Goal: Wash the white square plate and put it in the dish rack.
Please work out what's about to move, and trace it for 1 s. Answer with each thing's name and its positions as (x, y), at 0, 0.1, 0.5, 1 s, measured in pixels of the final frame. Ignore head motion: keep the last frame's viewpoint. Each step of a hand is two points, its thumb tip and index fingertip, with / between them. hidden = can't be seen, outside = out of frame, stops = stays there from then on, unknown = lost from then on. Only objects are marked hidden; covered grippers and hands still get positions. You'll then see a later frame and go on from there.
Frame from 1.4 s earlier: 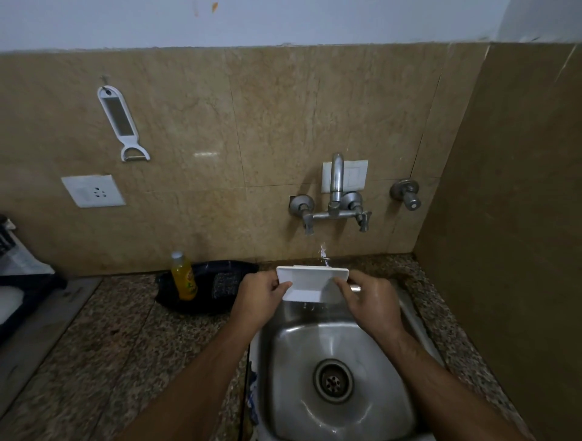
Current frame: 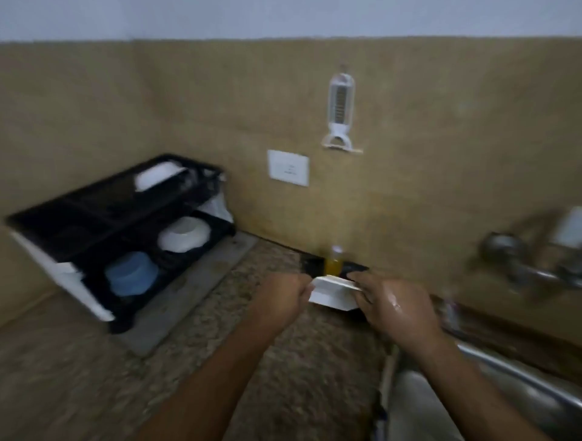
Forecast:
white square plate: (335, 293) (286, 264) (166, 183) (113, 187)
left hand: (311, 285)/(307, 292) (265, 257)/(263, 263) (130, 213)/(112, 195) (127, 220)/(94, 203)
right hand: (358, 300)/(352, 284) (307, 272)/(301, 260) (188, 178)/(188, 177) (140, 190)/(129, 187)

